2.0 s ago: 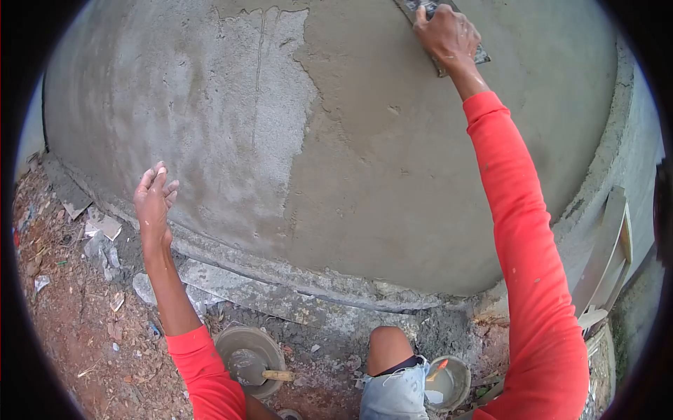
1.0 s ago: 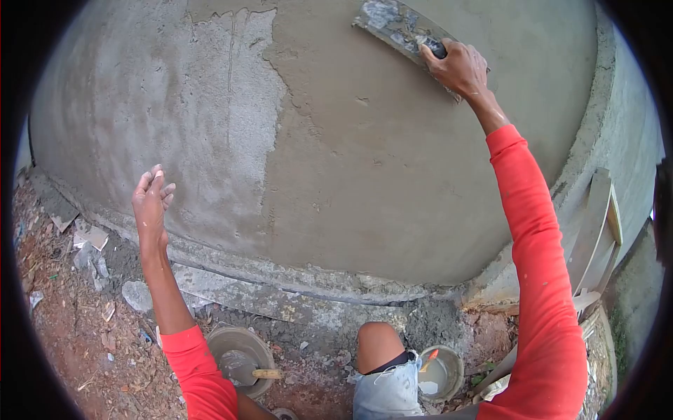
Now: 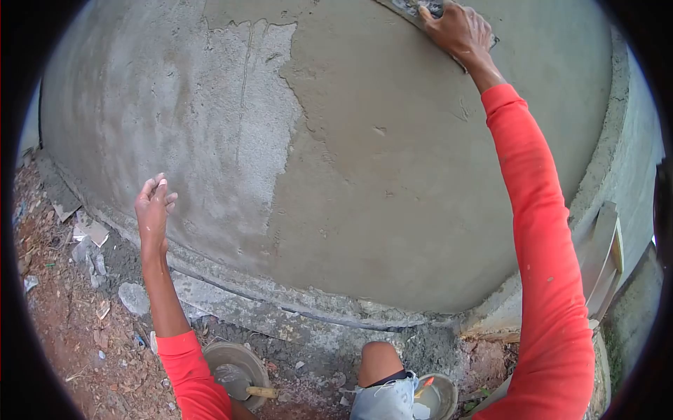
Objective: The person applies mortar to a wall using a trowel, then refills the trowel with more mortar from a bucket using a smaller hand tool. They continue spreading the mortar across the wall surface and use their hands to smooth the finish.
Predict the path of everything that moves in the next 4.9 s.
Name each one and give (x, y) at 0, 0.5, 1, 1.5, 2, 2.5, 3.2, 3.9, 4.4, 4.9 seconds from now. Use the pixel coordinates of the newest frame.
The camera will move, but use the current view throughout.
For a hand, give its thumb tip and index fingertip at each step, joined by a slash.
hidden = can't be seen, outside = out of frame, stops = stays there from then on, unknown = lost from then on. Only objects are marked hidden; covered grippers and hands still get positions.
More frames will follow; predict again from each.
rectangular steel finishing trowel: (433, 16) (453, 129) (507, 65) (356, 114) outside outside outside (373, 13) (533, 81) (306, 285)
left hand: (162, 180)/(163, 176) (157, 178)/(156, 174) (141, 171)/(144, 165) (141, 173)/(146, 167) (139, 171)/(143, 166) (135, 170)/(141, 166) (127, 177)/(134, 173) (139, 177)/(145, 173) (150, 182)/(154, 173) (246, 237)/(243, 257)
right hand: (425, 5)/(447, 18) (456, 137)/(478, 144) (505, 67)/(520, 85) (351, 124)/(375, 125) outside outside outside (364, 18)/(391, 22) (531, 79)/(538, 99) (315, 302)/(328, 306)

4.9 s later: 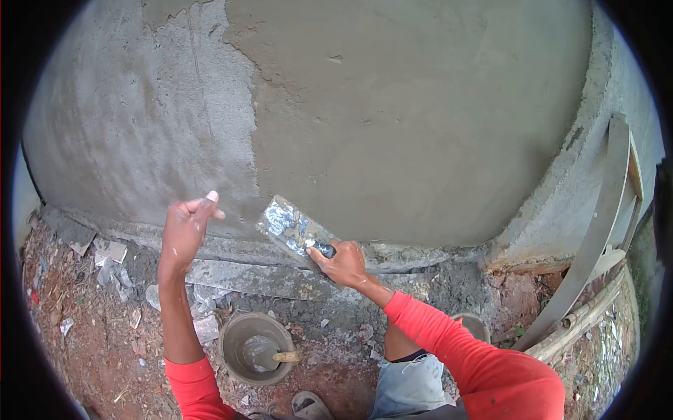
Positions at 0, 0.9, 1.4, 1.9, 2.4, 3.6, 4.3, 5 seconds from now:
rectangular steel finishing trowel: (301, 235) (330, 254) (194, 312) (200, 371) (213, 342) (243, 324) (254, 324) (264, 327)
small wooden-handled trowel: (274, 357) (274, 357) (274, 357) (270, 357) (282, 340) (283, 338) (294, 346) (297, 341)
gray mortar bucket: (257, 349) (257, 349) (257, 349) (257, 349) (257, 349) (276, 346) (282, 346) (285, 346)
left hand: (216, 194)/(219, 216) (323, 273)/(305, 269) (184, 316)/(193, 311) (195, 373)/(198, 363) (210, 349)/(215, 343) (228, 321)/(240, 321) (235, 322)/(244, 320) (240, 321)/(251, 318)
right hand: (312, 251)/(329, 253) (346, 276)/(338, 282) (297, 343)/(306, 338) (275, 360)/(277, 353) (296, 347)/(290, 337) (302, 348)/(289, 337) (310, 354)/(301, 345) (307, 344)/(305, 335)

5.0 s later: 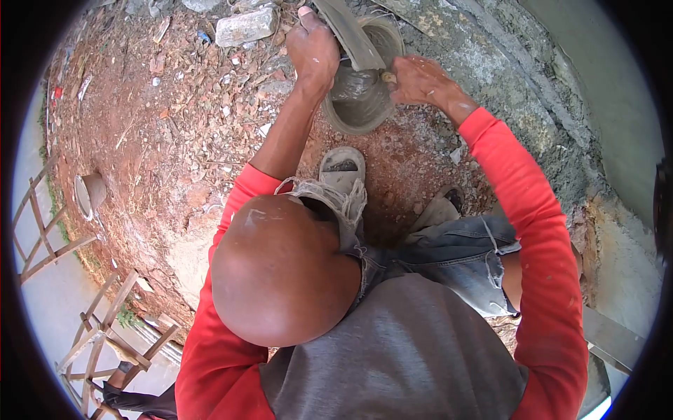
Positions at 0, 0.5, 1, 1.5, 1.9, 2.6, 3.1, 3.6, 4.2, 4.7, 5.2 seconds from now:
rectangular steel finishing trowel: (349, 31) (334, 26) (236, 22) (219, 80) (274, 40) (257, 56) (203, 14) hidden outside hidden hidden
small wooden-handled trowel: (383, 77) (373, 88) (352, 96) (342, 61) (295, 33) (333, 4) (325, 75) (334, 77) stops
gray mortar bucket: (363, 76) (354, 73) (310, 58) stops
left hand: (308, 9)/(331, 11) (294, 9)/(319, 7) (208, 33)/(236, 32) (212, 87)/(226, 69) (257, 62)/(288, 35) (246, 63)/(284, 34) (191, 25)/outside unknown
right hand: (398, 89)/(401, 75) (379, 90)/(387, 89) (355, 99)/(359, 107) (315, 74)/(327, 80) (240, 85)/(252, 62) (267, 62)/(276, 52) (337, 52)/(350, 40) (555, 48)/(547, 48) (627, 122)/(622, 118) (615, 103)/(605, 108) (617, 106)/(608, 110)

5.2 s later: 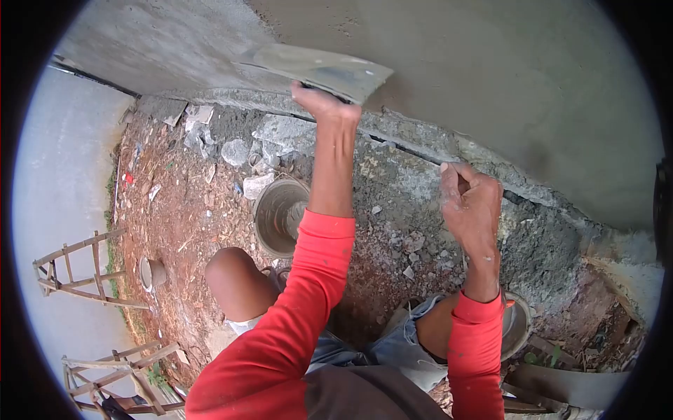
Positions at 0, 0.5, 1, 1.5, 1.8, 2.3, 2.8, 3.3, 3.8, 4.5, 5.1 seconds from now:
rectangular steel finishing trowel: (319, 71) (374, 103) outside outside (319, 61) outside outside outside (330, 48) hidden hidden
left hand: (295, 67)/(310, 45) (359, 107)/(376, 99) outside outside (297, 66)/(318, 71) outside outside outside/(369, 7) (314, 57)/(342, 66) unknown
right hand: (448, 169)/(448, 181) (456, 163)/(456, 169) (451, 157)/(451, 169) (440, 154)/(441, 163) (441, 161)/(442, 170) (425, 161)/(430, 173) (449, 172)/(448, 179) (426, 166)/(430, 170) (450, 162)/(451, 171) (452, 157)/(451, 166) (465, 162)/(462, 169)

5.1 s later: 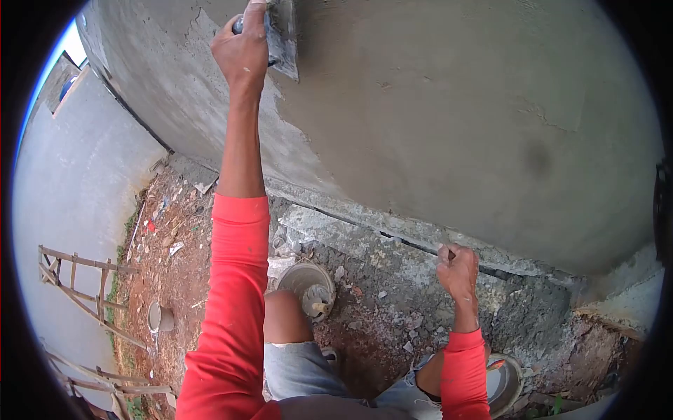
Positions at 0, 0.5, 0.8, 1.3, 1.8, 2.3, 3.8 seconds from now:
rectangular steel finishing trowel: (278, 29) (366, 59) (401, 168) (343, 86) (287, 98) (266, 72) outside
left hand: (258, 2)/(264, 27) (334, 63)/(326, 78) (373, 168)/(367, 180) (308, 93)/(314, 113) (276, 96)/(281, 109) (254, 64)/(261, 80) outside
right hand: (444, 250)/(444, 255) (441, 247)/(442, 255) (424, 261)/(426, 265) (411, 260)/(414, 265) (427, 254)/(429, 260) (434, 254)/(436, 260) (440, 260)/(440, 267)

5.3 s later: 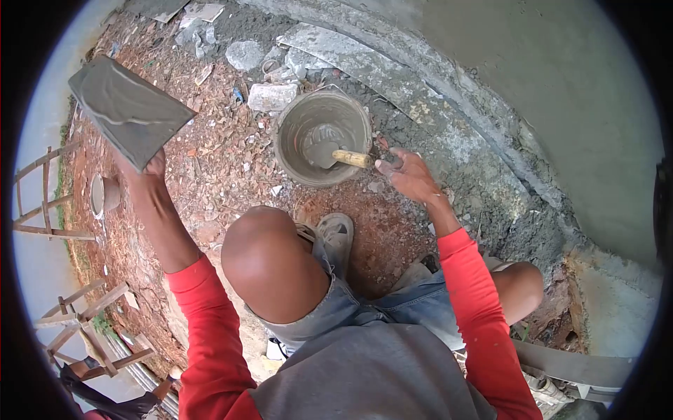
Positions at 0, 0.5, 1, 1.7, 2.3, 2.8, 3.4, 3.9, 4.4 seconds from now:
rectangular steel finishing trowel: (128, 110) (239, 154) (293, 153) (299, 160) (315, 167) (310, 163) (226, 145) (270, 105) (307, 110)
small wooden-handled trowel: (334, 155) (323, 155) (337, 156) (374, 196) (368, 178) (362, 217) (368, 150) (324, 125) (361, 134)
gray mortar bucket: (323, 139) (323, 139) (323, 139) (323, 139) (323, 139) (323, 139) (323, 139) (323, 139) (346, 148)
left hand: (115, 124)/(123, 107) (233, 164)/(241, 155) (280, 165)/(290, 157) (284, 170)/(295, 164) (304, 173)/(317, 169) (304, 175)/(317, 175) (215, 150)/(224, 143) (260, 108)/(271, 107) (296, 105)/(311, 105)
right hand: (382, 164)/(395, 148) (318, 161)/(337, 155) (342, 191)/(333, 160) (388, 203)/(374, 209) (369, 207)/(370, 186) (357, 240)/(356, 214) (369, 179)/(375, 167) (332, 131)/(329, 120) (363, 152)/(364, 140)

